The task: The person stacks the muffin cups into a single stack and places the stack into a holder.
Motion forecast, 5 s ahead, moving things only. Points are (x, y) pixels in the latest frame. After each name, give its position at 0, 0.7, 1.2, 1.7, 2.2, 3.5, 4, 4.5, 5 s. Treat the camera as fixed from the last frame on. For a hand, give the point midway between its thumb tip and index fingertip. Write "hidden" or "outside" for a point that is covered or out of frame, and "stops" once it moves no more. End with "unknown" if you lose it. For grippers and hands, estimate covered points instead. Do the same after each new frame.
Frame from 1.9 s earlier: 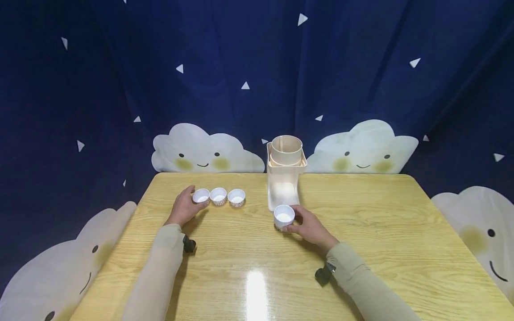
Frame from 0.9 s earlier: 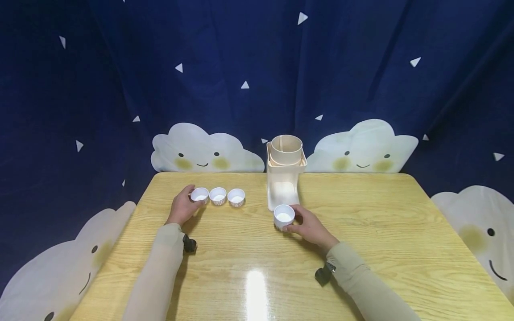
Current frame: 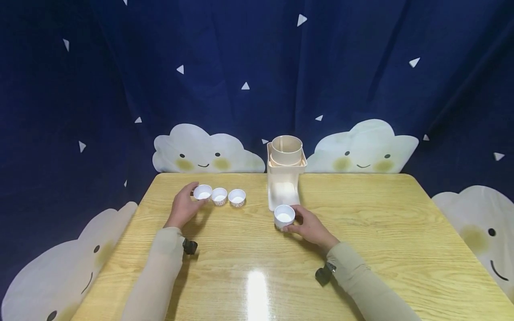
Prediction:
white muffin cup: (202, 193) (222, 191) (240, 197) (258, 200) (271, 200) (284, 211) stops
left hand: (205, 191) (226, 190) (246, 196) (262, 198) (275, 199) (288, 209) stops

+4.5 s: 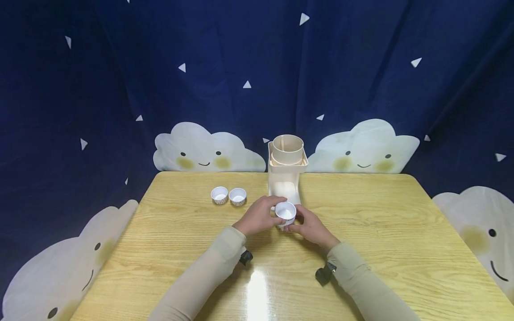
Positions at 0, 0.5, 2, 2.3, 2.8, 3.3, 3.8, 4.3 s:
left hand: (288, 210) (286, 211) (234, 186) (215, 178) (210, 184) (212, 190) (219, 193) (222, 193)

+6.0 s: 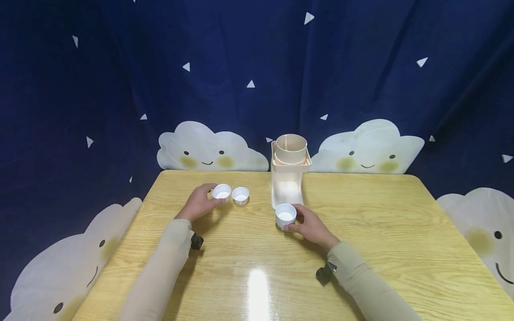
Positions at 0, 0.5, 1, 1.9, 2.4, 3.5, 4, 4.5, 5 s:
white muffin cup: (222, 193) (232, 191) (242, 191) (264, 193) (275, 197) (285, 205) (287, 209) (287, 210) (287, 213)
left hand: (226, 194) (236, 193) (246, 193) (268, 196) (278, 198) (287, 207) stops

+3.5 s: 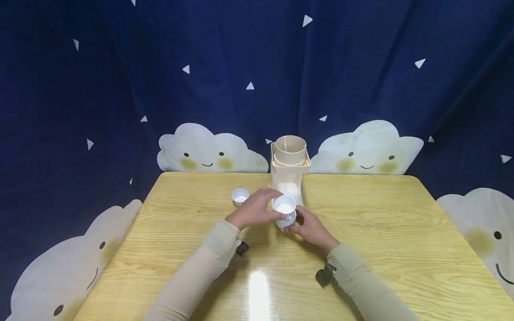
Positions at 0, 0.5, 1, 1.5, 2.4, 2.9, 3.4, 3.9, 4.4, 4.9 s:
left hand: (287, 207) (289, 212) (289, 213) (287, 211) (277, 204) (266, 198) (252, 191) (239, 187) (231, 191) (232, 193)

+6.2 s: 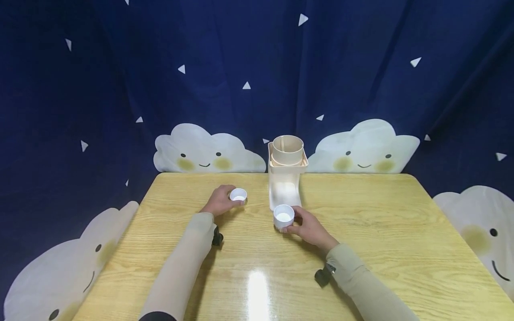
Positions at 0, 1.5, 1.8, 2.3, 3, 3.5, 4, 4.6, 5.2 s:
white muffin cup: (238, 196) (237, 195) (237, 195) (237, 198) (248, 198) (259, 202) (265, 202) (279, 205) (283, 208)
left hand: (242, 196) (242, 197) (242, 199) (243, 201) (253, 199) (263, 203) (270, 203) (281, 204) (287, 209)

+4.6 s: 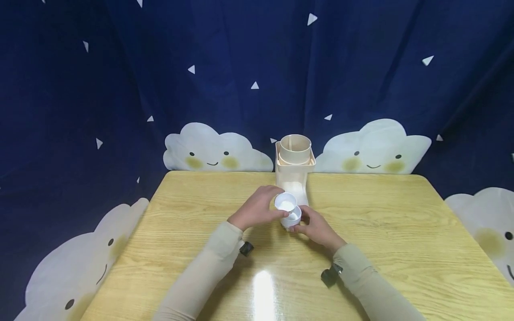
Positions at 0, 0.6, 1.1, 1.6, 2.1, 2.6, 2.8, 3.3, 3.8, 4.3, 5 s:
stack of white muffin cups: (292, 218) (292, 221) (291, 222) (291, 218) (291, 215) (294, 217) (295, 217) (304, 217) (309, 215) (315, 211) (330, 200)
white muffin cup: (286, 203) (290, 207) (291, 209) (291, 214) hidden hidden hidden hidden hidden hidden hidden
left hand: (288, 203) (294, 208) (293, 209) (291, 206) (280, 199) (274, 199) (276, 198) (289, 205) (294, 211) stops
right hand: (292, 219) (292, 220) (292, 220) (293, 220) (292, 217) (294, 218) (295, 219) (304, 219) (309, 218) (314, 212) (330, 201)

